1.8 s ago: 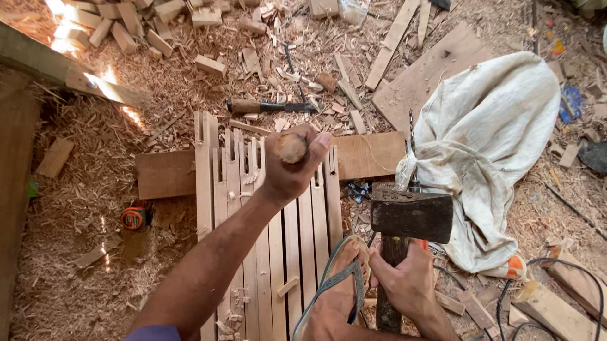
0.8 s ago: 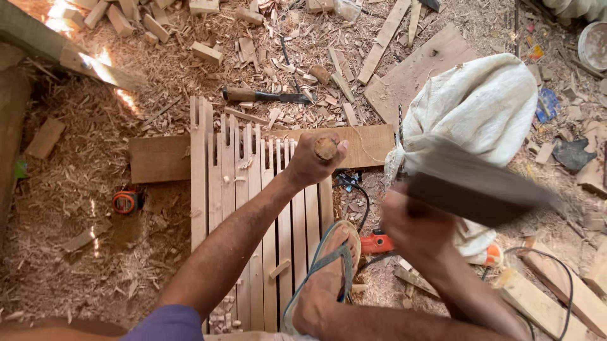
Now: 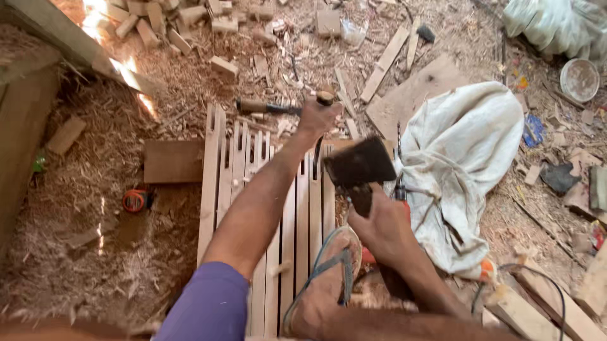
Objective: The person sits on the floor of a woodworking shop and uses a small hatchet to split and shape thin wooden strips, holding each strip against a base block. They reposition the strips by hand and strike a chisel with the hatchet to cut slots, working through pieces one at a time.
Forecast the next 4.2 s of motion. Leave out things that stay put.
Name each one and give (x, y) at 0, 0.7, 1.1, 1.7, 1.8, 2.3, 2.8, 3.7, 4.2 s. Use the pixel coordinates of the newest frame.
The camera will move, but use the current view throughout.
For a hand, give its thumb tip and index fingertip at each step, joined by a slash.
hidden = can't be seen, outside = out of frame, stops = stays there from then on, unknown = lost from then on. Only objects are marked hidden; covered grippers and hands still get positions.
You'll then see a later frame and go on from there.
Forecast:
small hatchet with dark wooden handle: (366, 197) (347, 233) (398, 229) (379, 232) (384, 234) (383, 234) (412, 211) (351, 140) (355, 111)
narrow chisel with dark handle: (321, 128) (322, 190) (318, 223) (315, 200) (317, 201) (288, 121) (311, 146) (320, 138) (324, 134)
left hand: (344, 109)/(340, 113) (345, 182)/(330, 188) (340, 219)/(332, 226) (333, 214)/(327, 217) (338, 213)/(332, 213) (312, 102)/(306, 120) (341, 133)/(334, 147) (350, 133)/(348, 123) (346, 117)/(342, 123)
right hand: (353, 216)/(363, 205) (349, 237)/(356, 229) (373, 233)/(380, 234) (360, 241)/(366, 236) (365, 244)/(370, 242) (362, 241)/(366, 238) (389, 216)/(397, 221) (374, 169)/(378, 154) (362, 128)/(365, 116)

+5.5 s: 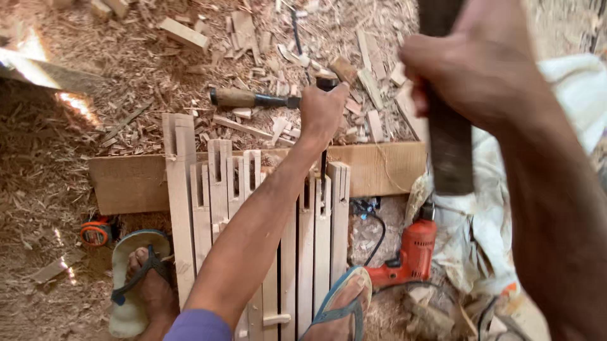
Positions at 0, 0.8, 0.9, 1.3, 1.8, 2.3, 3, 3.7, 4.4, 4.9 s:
small hatchet with dark wooden handle: (444, 66) (399, 121) (415, 142) (380, 240) (372, 260) (369, 252) (368, 239) (364, 240) (361, 243) (364, 246)
narrow chisel with dark handle: (324, 137) (321, 141) (321, 139) (320, 140) (327, 150) (260, 325) (229, 222) (233, 258) stops
wide chisel with light wooden handle and metal ring: (266, 99) (266, 99) (266, 99) (266, 99) (266, 99) (266, 99) (266, 99) (266, 99) (273, 87) (277, 138)
left hand: (346, 91)/(345, 101) (335, 107)/(337, 114) (334, 104)/(336, 106) (329, 104)/(329, 102) (338, 138)/(334, 155) (236, 164)/(235, 185) (208, 165)/(205, 171) (225, 103)/(227, 83) (262, 85)/(256, 62) (265, 82)/(280, 54)
right hand: (387, 68)/(399, 66) (387, 154)/(387, 143) (398, 168)/(403, 167) (367, 255)/(372, 258) (359, 268)/(363, 273) (356, 254)/(357, 255) (353, 238)/(354, 239) (350, 241)/(350, 244) (348, 247)/(349, 249) (352, 245)/(350, 243)

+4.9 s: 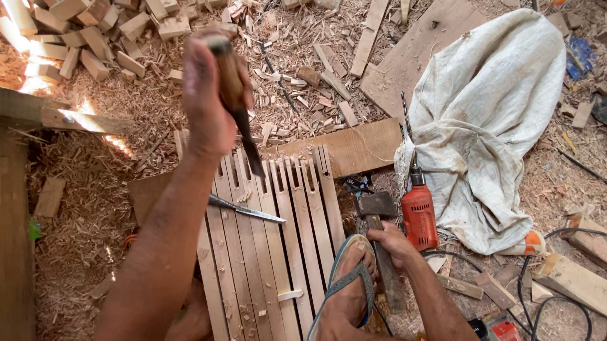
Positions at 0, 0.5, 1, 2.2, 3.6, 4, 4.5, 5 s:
small hatchet with dark wooden handle: (377, 231) (407, 214) (463, 196) (422, 204) (387, 203) (425, 204) (428, 204) (351, 170)
wide chisel with light wooden handle and metal ring: (235, 99) (325, 158) (336, 171) (324, 150) (302, 110) (294, 121) (321, 157) (317, 172)
left hand: (212, 55)/(225, 45) (354, 156)/(339, 165) (357, 167)/(345, 173) (342, 133)/(335, 145) (315, 83)/(316, 91) (327, 123)/(302, 93) (345, 141)/(335, 151) (346, 149)/(343, 142)
right hand: (365, 232)/(364, 231) (390, 220)/(392, 216) (415, 208)/(422, 202) (390, 218)/(397, 217) (372, 220)/(392, 217) (399, 215)/(406, 217) (396, 217)/(400, 215) (348, 189)/(361, 191)

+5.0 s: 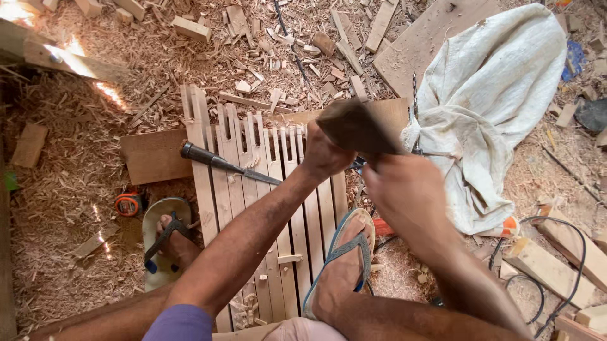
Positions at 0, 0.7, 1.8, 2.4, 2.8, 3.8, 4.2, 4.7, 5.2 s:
small hatchet with dark wooden handle: (375, 147) (428, 164) (377, 143) (372, 142) (373, 137) (367, 93) (419, 127) outside outside
narrow chisel with dark handle: (230, 167) (230, 167) (230, 167) (230, 167) (230, 167) (230, 167) (230, 167) (230, 167) (243, 156)
wide chisel with light wooden handle and metal ring: (332, 147) (346, 114) (334, 132) (318, 116) (306, 105) (359, 99) stops
left hand: (364, 126)/(362, 119) (361, 106)/(356, 104) (367, 126)/(365, 114) (358, 137)/(359, 131) (335, 88)/(331, 99) (352, 94)/(355, 101) (465, 205)/(469, 199) (239, 61)/(243, 86) (209, 128)/(206, 142)
right hand: (370, 165)/(381, 167) (396, 177)/(409, 182) (370, 165)/(392, 162) (372, 160)/(384, 141) (337, 133)/(344, 121) (357, 108)/(361, 105) (408, 147)/(403, 135) outside outside

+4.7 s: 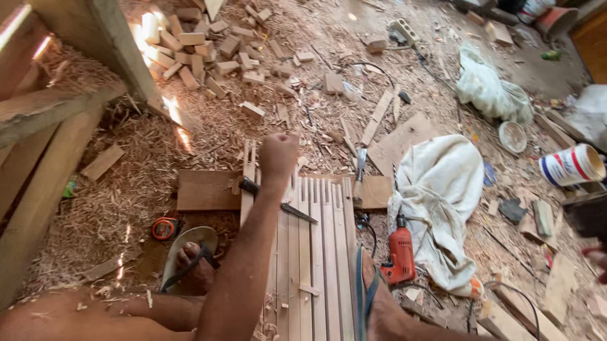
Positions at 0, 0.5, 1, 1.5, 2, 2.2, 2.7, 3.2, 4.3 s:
small hatchet with dark wooden handle: (590, 225) (601, 123) (459, 187) (435, 185) (451, 194) (455, 193) (469, 176) (443, 170) (388, 204)
narrow chisel with dark handle: (282, 205) (279, 202) (283, 193) (347, 165) (361, 170) (366, 170) (374, 176) (365, 180) (342, 166)
left hand: (296, 137)/(295, 151) (249, 181)/(242, 192) (259, 170)/(256, 175) (350, 168)/(348, 177) (358, 172)/(348, 185) (361, 172)/(351, 184) (369, 174)/(358, 187) (366, 181)/(359, 189) (340, 155)/(338, 165)
right hand: (534, 282)/(537, 275) (549, 203)/(558, 198) (442, 187)/(436, 189) (432, 189)/(422, 194) (441, 184)/(435, 191) (444, 182)/(438, 188) (449, 182)/(450, 180) (421, 187)/(427, 192) (382, 212)/(385, 202)

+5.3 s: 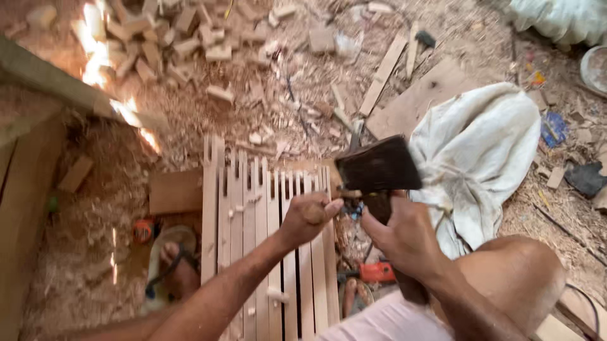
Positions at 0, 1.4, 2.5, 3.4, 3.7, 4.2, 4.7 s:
small hatchet with dark wooden handle: (381, 201) (391, 218) (389, 219) (385, 139) (362, 142) (345, 127) (341, 124)
narrow chisel with dark handle: (314, 209) (300, 160) (300, 163) (318, 158) (312, 146) (312, 154) (312, 155)
left hand: (339, 201)/(325, 209) (325, 142)/(318, 160) (320, 148)/(309, 151) (337, 146)/(334, 156) (332, 108)/(334, 116) (324, 107)/(326, 114) (321, 119)/(324, 125)
right hand: (364, 211)/(374, 203) (380, 229)/(382, 225) (378, 232)/(382, 225) (362, 163)/(374, 171) (356, 162)/(369, 146) (348, 149)/(354, 139) (337, 144)/(345, 134)

